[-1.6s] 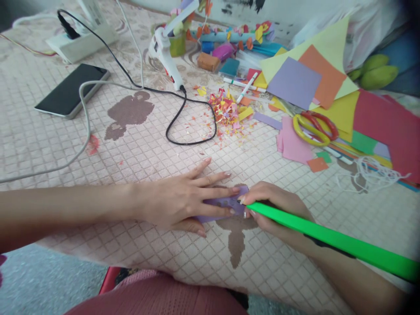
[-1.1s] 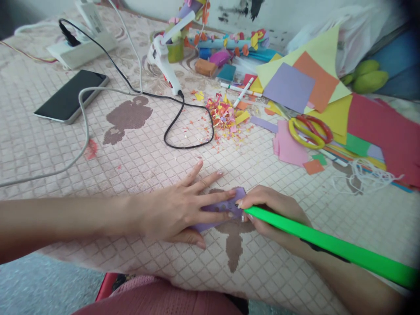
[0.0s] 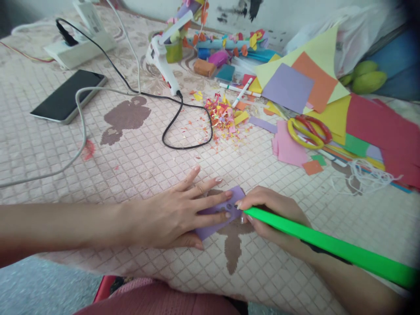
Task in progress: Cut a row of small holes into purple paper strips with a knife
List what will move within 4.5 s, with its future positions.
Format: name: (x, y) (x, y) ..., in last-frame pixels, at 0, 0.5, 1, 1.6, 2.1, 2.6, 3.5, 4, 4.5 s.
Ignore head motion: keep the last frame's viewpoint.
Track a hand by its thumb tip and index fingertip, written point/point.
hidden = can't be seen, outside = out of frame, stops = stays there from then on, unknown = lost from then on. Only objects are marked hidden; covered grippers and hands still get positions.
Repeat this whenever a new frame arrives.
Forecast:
green and black utility knife: (327, 242) (328, 242) (326, 239) (326, 240) (327, 236) (328, 238) (326, 205) (324, 194) (322, 194)
left hand: (203, 245)/(235, 219) (204, 246)/(233, 221) (207, 252)/(232, 222) (206, 248)/(231, 220) (208, 249)/(231, 220) (211, 252)/(232, 211) (217, 247)/(217, 223) (212, 241)/(232, 200) (213, 257)/(216, 253)
right hand: (247, 209)/(242, 213) (249, 208)/(241, 211) (249, 208)/(242, 211) (249, 210)/(242, 210) (249, 208)/(243, 209) (249, 207)/(243, 209) (257, 192)/(257, 187) (271, 184)/(271, 178) (273, 183)/(271, 179)

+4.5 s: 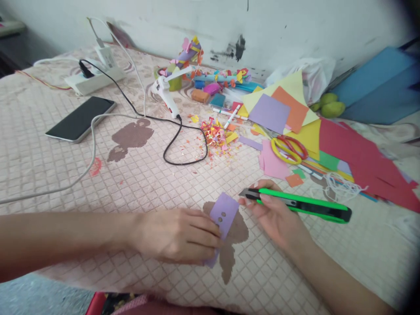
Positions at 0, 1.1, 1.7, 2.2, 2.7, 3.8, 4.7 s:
green and black utility knife: (295, 203) (291, 196) (289, 191) (289, 189) (289, 189) (290, 189) (293, 191)
left hand: (210, 265)/(212, 263) (209, 206)/(213, 207) (209, 201)/(206, 204) (211, 200)/(208, 206) (191, 262)/(202, 267) (208, 248)/(220, 234) (225, 230)/(228, 217)
right hand: (258, 195)/(257, 191) (250, 188)/(249, 184) (254, 185)/(252, 181) (257, 184)/(253, 182) (254, 185)/(252, 182) (255, 185)/(253, 182) (258, 186)/(255, 182)

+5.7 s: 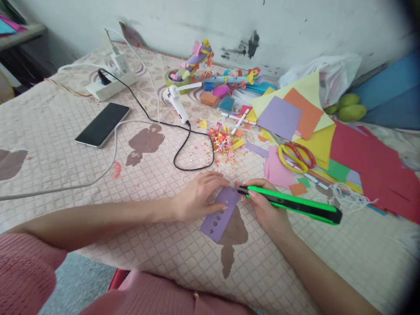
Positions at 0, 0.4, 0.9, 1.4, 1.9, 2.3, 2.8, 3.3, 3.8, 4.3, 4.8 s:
purple paper strip with holes: (221, 214) (214, 221) (213, 220) (216, 221) stops
green and black utility knife: (289, 202) (288, 210) (289, 228) (287, 224) (287, 221) (286, 221) (285, 220) (284, 215) (284, 213) (284, 215) (284, 216)
left hand: (228, 210)/(232, 189) (223, 227)/(233, 193) (221, 206)/(217, 207) (216, 246)/(231, 219) (216, 241)/(230, 219) (217, 241)/(230, 218) (209, 239)/(227, 220) stops
right hand: (247, 190)/(246, 185) (245, 200)/(242, 196) (240, 209)/(235, 204) (240, 206)/(234, 204) stops

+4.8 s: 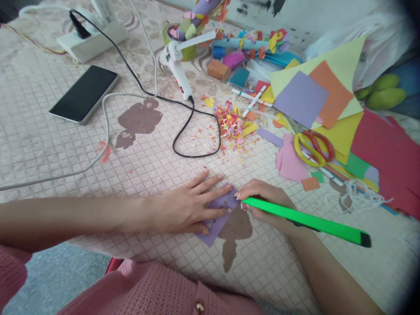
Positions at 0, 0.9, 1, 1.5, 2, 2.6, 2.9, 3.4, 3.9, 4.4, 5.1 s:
purple paper strip with holes: (217, 214) (219, 215) (220, 217) (224, 220) (229, 220) (232, 219) (235, 220) (236, 220) (239, 220) stops
green and black utility knife: (301, 218) (303, 227) (302, 227) (302, 230) (301, 231) stops

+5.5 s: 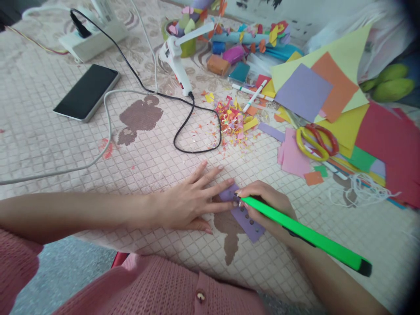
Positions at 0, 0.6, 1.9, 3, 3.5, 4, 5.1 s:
green and black utility knife: (301, 230) (303, 224) (303, 221) (302, 219) (302, 220) (301, 217) (303, 215)

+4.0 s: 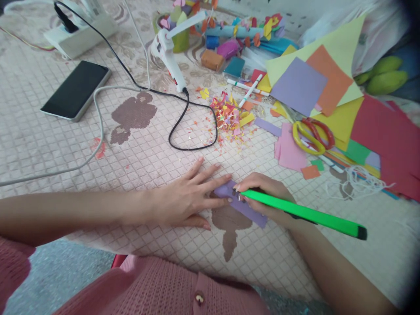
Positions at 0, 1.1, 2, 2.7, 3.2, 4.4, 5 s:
purple paper strip with holes: (243, 204) (243, 202) (243, 200) (242, 197) (240, 196) (240, 192) (240, 189)
left hand: (208, 225)/(231, 203) (210, 224)/(231, 201) (208, 220)/(232, 199) (210, 223)/(232, 203) (209, 220)/(233, 203) (210, 222)/(233, 203) (205, 212)/(229, 200)

